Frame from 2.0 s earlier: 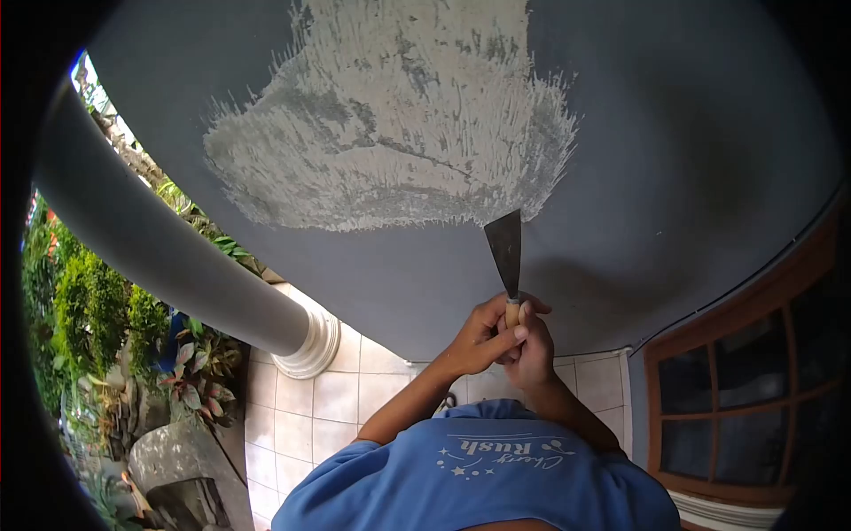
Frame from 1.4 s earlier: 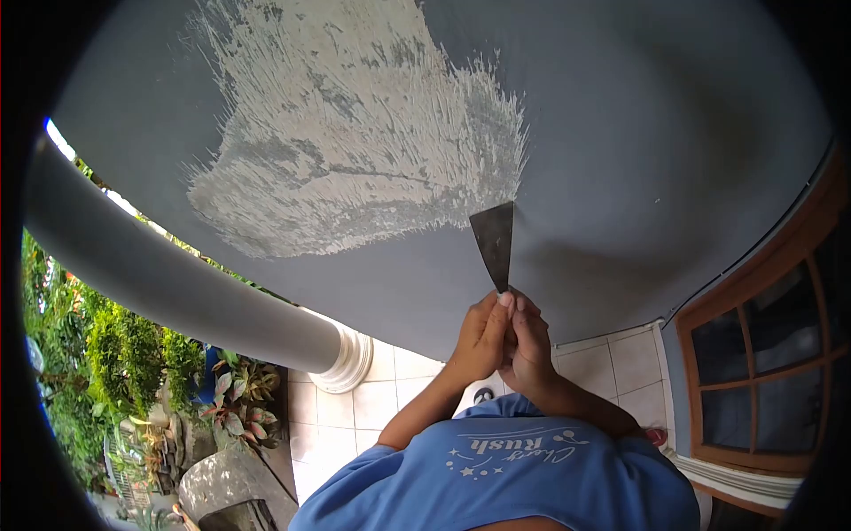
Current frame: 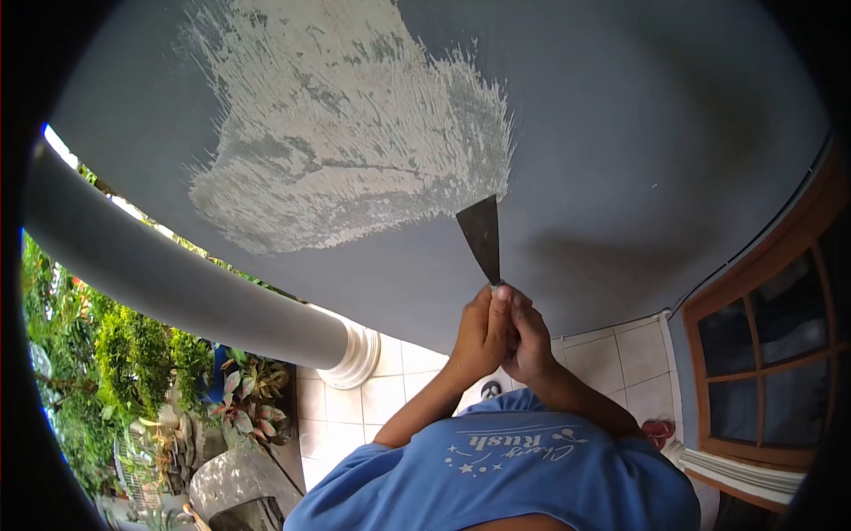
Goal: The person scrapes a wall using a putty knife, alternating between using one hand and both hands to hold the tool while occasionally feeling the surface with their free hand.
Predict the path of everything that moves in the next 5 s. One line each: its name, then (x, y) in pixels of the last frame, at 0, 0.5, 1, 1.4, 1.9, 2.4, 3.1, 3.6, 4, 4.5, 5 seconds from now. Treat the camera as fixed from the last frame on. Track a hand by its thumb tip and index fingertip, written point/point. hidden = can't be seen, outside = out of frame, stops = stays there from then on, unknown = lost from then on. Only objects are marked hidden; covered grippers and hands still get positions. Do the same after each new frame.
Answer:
putty knife with wooden handle: (487, 250) (491, 247) (505, 220) (498, 224) (489, 245) (509, 219) (505, 219) (515, 196) (505, 206) (499, 215) (503, 177)
left hand: (500, 287)/(522, 301) (499, 280)/(518, 295) (528, 269)/(527, 278) (531, 286)/(520, 284) (515, 299)/(506, 296) (536, 281)/(523, 284) (549, 285)/(543, 284) (554, 271)/(551, 274) (553, 279)/(554, 274) (537, 274)/(541, 279) (539, 245)/(548, 254)
right hand: (518, 290)/(494, 289) (518, 286)/(488, 285) (533, 269)/(510, 284) (523, 270)/(503, 281) (519, 292)/(491, 296) (536, 274)/(506, 282) (546, 267)/(513, 278) (558, 252)/(522, 273) (549, 260)/(512, 259) (523, 271)/(507, 260) (532, 247)/(499, 256)

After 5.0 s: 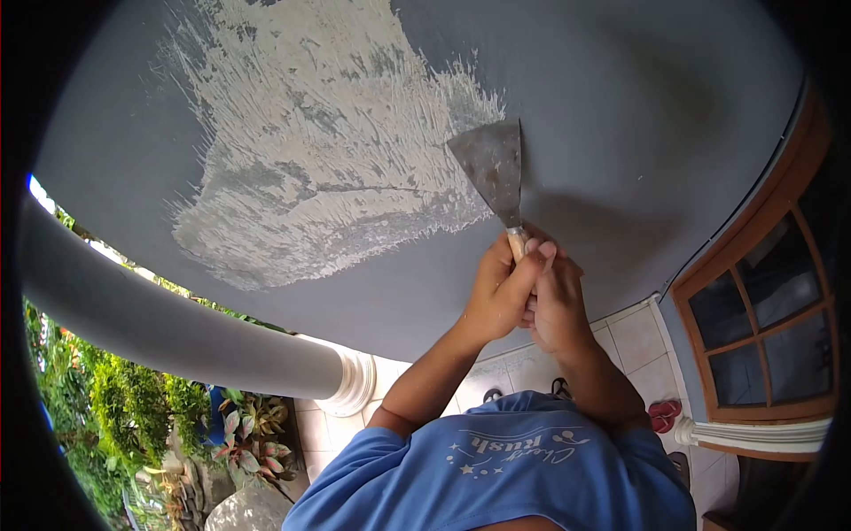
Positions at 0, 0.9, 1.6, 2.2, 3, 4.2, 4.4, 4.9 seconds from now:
putty knife with wooden handle: (500, 187) (496, 201) (497, 224) (492, 193) (482, 143) (477, 145) (467, 197) (468, 105)
left hand: (546, 250)/(553, 258) (534, 256)/(546, 264) (540, 268)/(542, 269) (534, 242)/(541, 254) (542, 195)/(561, 219) (338, 131)/(302, 75) (336, 133)/(309, 74) (280, 73)/(228, 20)
right hand: (536, 253)/(502, 266) (538, 256)/(510, 273) (544, 252)/(513, 265) (536, 248)/(502, 253) (544, 220)/(510, 233) (504, 211)/(506, 180) (490, 249)/(494, 228) (497, 171)/(510, 153)

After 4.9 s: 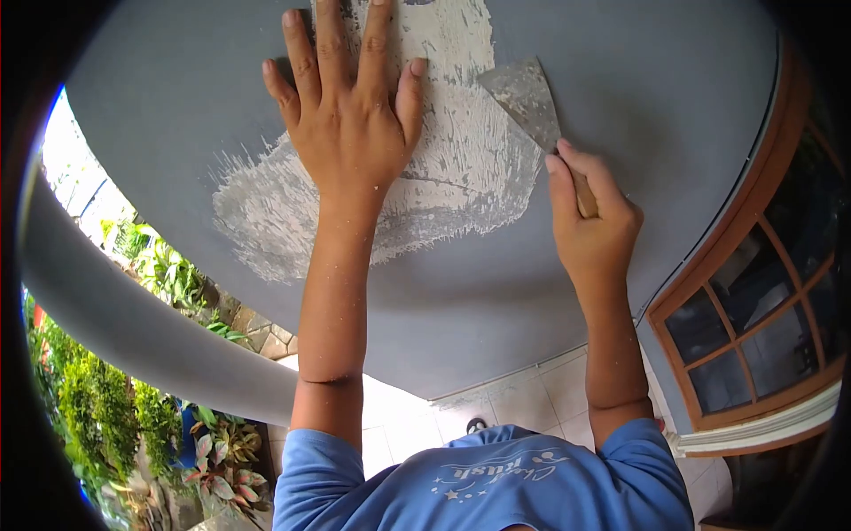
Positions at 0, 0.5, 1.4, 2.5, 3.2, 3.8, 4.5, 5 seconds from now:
putty knife with wooden handle: (535, 119) (534, 88) (543, 125) (517, 171) (521, 191) (538, 171) (529, 172) (526, 187)
left hand: (408, 59)/outside (411, 55)/outside (409, 61)/outside (412, 60)/outside (411, 60)/outside (411, 60)/outside (427, 61)/outside (426, 62)/outside
right hand: (551, 168)/(561, 155) (553, 147)/(561, 135) (549, 189)/(566, 161) (523, 228)/(535, 202) (534, 242)/(541, 217) (552, 224)/(556, 201) (543, 224)/(549, 204) (531, 230)/(540, 208)

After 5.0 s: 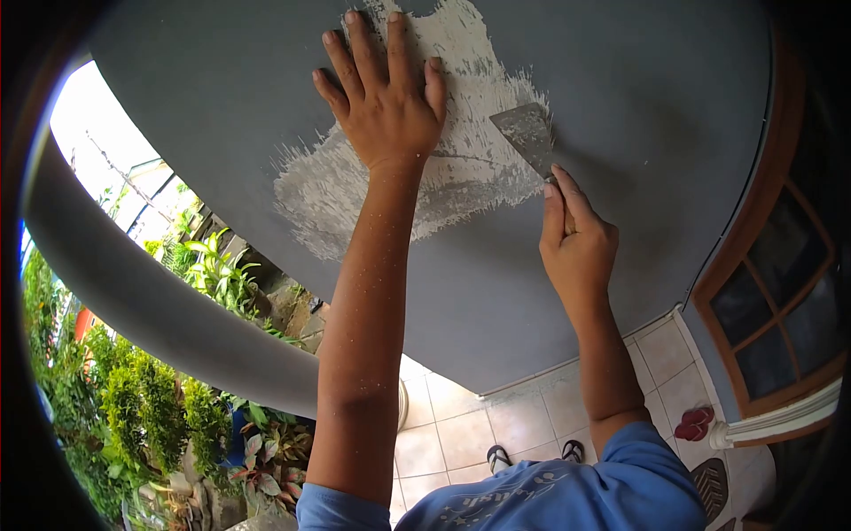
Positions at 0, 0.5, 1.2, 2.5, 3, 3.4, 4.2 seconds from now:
putty knife with wooden handle: (536, 150) (525, 101) (547, 112) (553, 168) (557, 138) (548, 175) (552, 142)
left hand: (436, 59)/(403, 12) (434, 60)/(406, 12) (433, 63)/(402, 17) (461, 67)/(413, 13) (461, 67)/(416, 14) unknown
right hand: (545, 186)/(552, 167) (538, 148)/(544, 128) (562, 158)/(564, 139) (564, 196)/(569, 225) (566, 174)/(571, 205) (561, 205)/(564, 233) (563, 180)/(567, 206)

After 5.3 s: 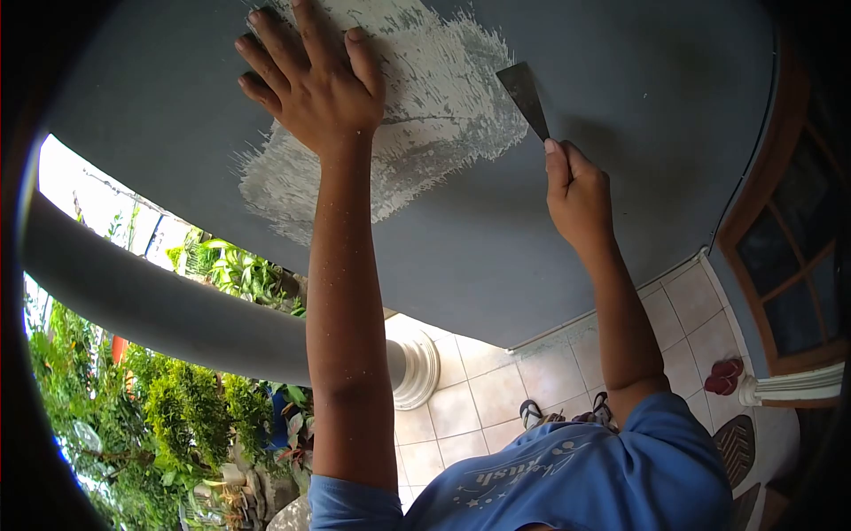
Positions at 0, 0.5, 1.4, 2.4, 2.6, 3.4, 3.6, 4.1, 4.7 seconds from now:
putty knife with wooden handle: (532, 110) (527, 157) (519, 140) (537, 141) (525, 159) (535, 120) (533, 134) (533, 134) (531, 82)
left hand: (369, 31)/outside (350, 30)/outside (352, 29)/outside unknown
right hand: (546, 147)/(553, 174) (537, 193)/(542, 213) (534, 176)/(543, 199) (547, 175)/(551, 197) (537, 188)/(542, 210) (547, 167)/(555, 194) (550, 167)/(556, 189) (554, 168)/(561, 191) (551, 124)/(560, 148)

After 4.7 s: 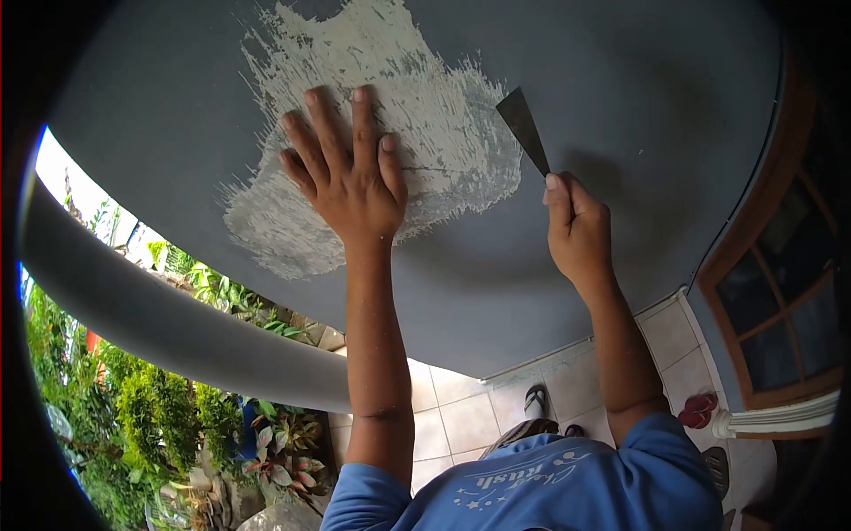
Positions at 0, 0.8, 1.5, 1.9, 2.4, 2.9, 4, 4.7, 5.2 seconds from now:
putty knife with wooden handle: (531, 139) (514, 200) (523, 210) (513, 208) (524, 214) (524, 219) (523, 219) (533, 189) (524, 207)
left hand: (387, 138)/(368, 94) (554, 293)/(553, 241) (577, 262)/(559, 245) (581, 253)/(561, 235) (591, 263)/(575, 247) (582, 265)/(572, 249) (581, 257)/(568, 245) (549, 237)/(564, 241) (551, 242)/(565, 260)
right hand: (545, 187)/(551, 210) (529, 253)/(517, 247) (543, 263)/(526, 267) (530, 265)/(520, 249) (553, 270)/(532, 274) (554, 264)/(537, 271) (561, 264)/(542, 268) (577, 247)/(567, 238) (554, 254)/(535, 240)

